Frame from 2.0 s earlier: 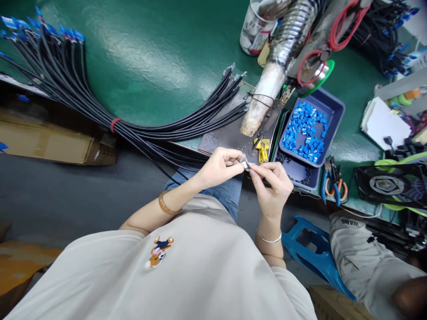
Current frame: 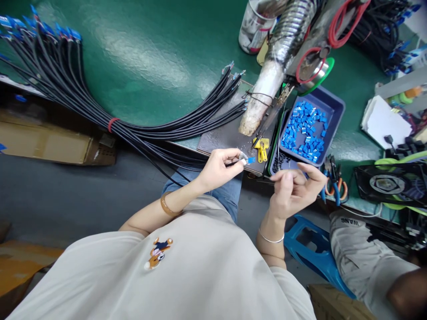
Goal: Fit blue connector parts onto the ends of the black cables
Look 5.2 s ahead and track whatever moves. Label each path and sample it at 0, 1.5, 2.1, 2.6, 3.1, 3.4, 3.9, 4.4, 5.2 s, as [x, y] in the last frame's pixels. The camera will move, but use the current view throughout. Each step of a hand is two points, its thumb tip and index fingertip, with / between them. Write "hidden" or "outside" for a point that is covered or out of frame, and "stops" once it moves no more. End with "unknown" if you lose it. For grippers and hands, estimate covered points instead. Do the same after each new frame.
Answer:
blue connector: [251, 161] [253, 154] [254, 150] [251, 157] [245, 166] [242, 172] [252, 173] [251, 170] [256, 167]
thin metal pick: [278, 160] hidden hidden hidden [289, 159] hidden hidden hidden hidden
left hand: [244, 162]/[240, 169] [246, 157]/[240, 160] [249, 154]/[243, 159] [245, 161]/[242, 163] [232, 189]/[235, 199] [235, 186]/[234, 184] [249, 175]/[236, 184] [248, 174]/[241, 179] [248, 171]/[249, 172]
right hand: [285, 172]/[292, 164] [253, 163]/[253, 165] [254, 161]/[254, 164] [253, 166]/[254, 168] [289, 174]/[291, 180] [256, 175]/[256, 175] [256, 169]/[257, 173] [256, 173]/[250, 168] [254, 170]/[253, 175]

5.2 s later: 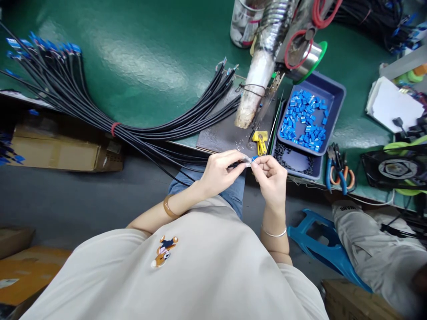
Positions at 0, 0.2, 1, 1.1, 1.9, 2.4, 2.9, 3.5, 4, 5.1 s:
blue connector: [254, 159] [253, 158] [252, 159] [252, 160] [251, 148] [252, 141] [250, 145] [249, 143] [249, 144] [252, 148]
left hand: [247, 163]/[248, 164] [246, 163]/[246, 161] [244, 163]/[244, 165] [245, 164]/[243, 165] [246, 152]/[239, 151] [247, 145]/[241, 144] [247, 150]/[242, 145] [248, 148]/[242, 149] [248, 148]/[243, 149] [247, 152]/[241, 156]
right hand: [252, 162]/[252, 167] [255, 162]/[253, 160] [257, 158]/[252, 159] [255, 158]/[251, 164] [255, 155]/[257, 156] [252, 149]/[253, 151] [251, 151]/[252, 152] [251, 150]/[249, 151] [250, 152]/[248, 154] [253, 155]/[251, 153]

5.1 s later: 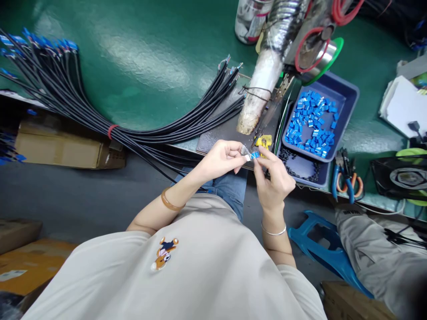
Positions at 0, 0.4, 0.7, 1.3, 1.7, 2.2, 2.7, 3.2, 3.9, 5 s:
black cable: [179, 161] [179, 160] [179, 160] [180, 160] [180, 160] [180, 159] [179, 161] [176, 162] [178, 160] [169, 176]
blue connector: [255, 156] [252, 151] [254, 149] [254, 150] [254, 151] [256, 149] [254, 155] [253, 160] [255, 149] [218, 205]
left hand: [250, 160]/[243, 164] [249, 156]/[243, 159] [249, 154]/[244, 158] [252, 154]/[245, 159] [254, 156]/[245, 160] [251, 154]/[245, 158] [251, 161]/[242, 164] [254, 162]/[241, 170] [257, 153]/[245, 159] [225, 169]/[228, 169]
right hand: [256, 162]/[254, 161] [253, 158]/[252, 159] [254, 157]/[254, 160] [254, 158]/[254, 161] [254, 158]/[252, 162] [255, 157]/[252, 160] [254, 163]/[253, 166] [289, 174]/[294, 170] [255, 159]/[256, 160] [305, 236]/[284, 209]

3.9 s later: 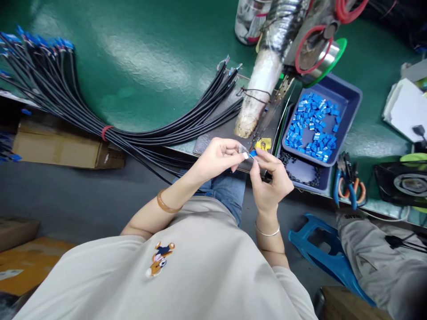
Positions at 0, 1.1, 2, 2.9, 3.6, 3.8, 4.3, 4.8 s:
black cable: [173, 163] [164, 180] [164, 180] [164, 180] hidden hidden hidden hidden
blue connector: [253, 154] [215, 211] hidden hidden hidden hidden hidden hidden
black cable: hidden [168, 162] [170, 172] [173, 168] [167, 170] stops
left hand: [255, 157]/[243, 163] [222, 173]/[225, 173] [242, 192]/[243, 187] [252, 186]/[239, 190] [244, 182]/[232, 184] [247, 188]/[232, 187] [243, 181]/[225, 184] [243, 180]/[229, 183]
right hand: [254, 164]/[255, 164] [304, 250]/[282, 218] [277, 181]/[267, 181] [248, 174]/[247, 175] [255, 175]/[250, 174] [247, 177]/[246, 178] [242, 180]/[238, 182] [248, 183]/[246, 174]

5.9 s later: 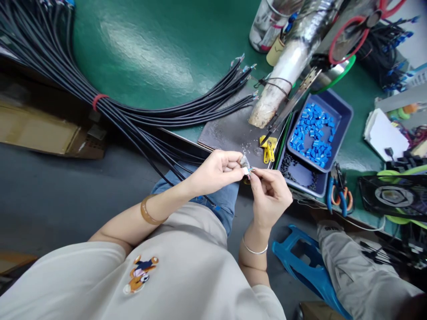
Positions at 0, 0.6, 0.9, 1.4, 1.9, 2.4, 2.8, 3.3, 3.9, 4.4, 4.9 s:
black cable: [171, 149] [171, 149] [172, 149] [171, 150] [171, 150] [172, 150] [172, 151] [172, 150] [172, 151] [168, 162] [167, 150]
thin metal pick: hidden [269, 166] [266, 164] [270, 165] [271, 166] [268, 166] [270, 168] [268, 167] [271, 168] [307, 129] [314, 129]
left hand: [249, 176]/[241, 175] [248, 176]/[242, 179] [250, 177]/[242, 181] [250, 179]/[241, 181] [253, 186]/[239, 182] [249, 178]/[242, 179] [248, 181]/[243, 184] [248, 176]/[243, 177] [249, 180]/[241, 184] [248, 235]/[248, 247] [252, 161]/[250, 166]
right hand: [251, 173]/[253, 169] [255, 175]/[254, 182] [255, 173]/[254, 175] [252, 176]/[250, 178] [251, 179]/[250, 179] [255, 176]/[254, 176] [268, 176]/[268, 181] [258, 177]/[254, 173] [254, 179]/[252, 173] [299, 167]/[295, 168] [290, 168]/[291, 170]

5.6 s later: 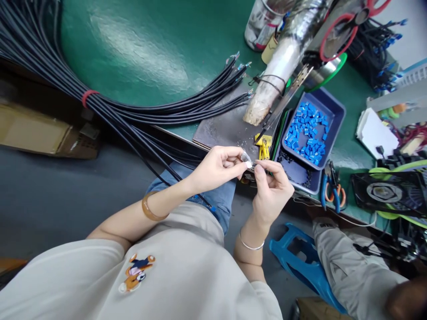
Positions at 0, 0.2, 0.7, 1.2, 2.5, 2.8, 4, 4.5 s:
left hand: [254, 170]/[246, 171] [253, 169]/[247, 172] [245, 174]/[244, 171] [248, 176]/[243, 175] [246, 182]/[238, 180] [242, 192]/[234, 190] [246, 176]/[245, 179] [247, 175]/[241, 174]
right hand: [256, 165]/[255, 165] [257, 164]/[256, 164] [250, 170]/[248, 167] [254, 170]/[252, 169] [248, 176]/[246, 177] [242, 184]/[242, 188] [251, 176]/[253, 182] [251, 177]/[248, 168]

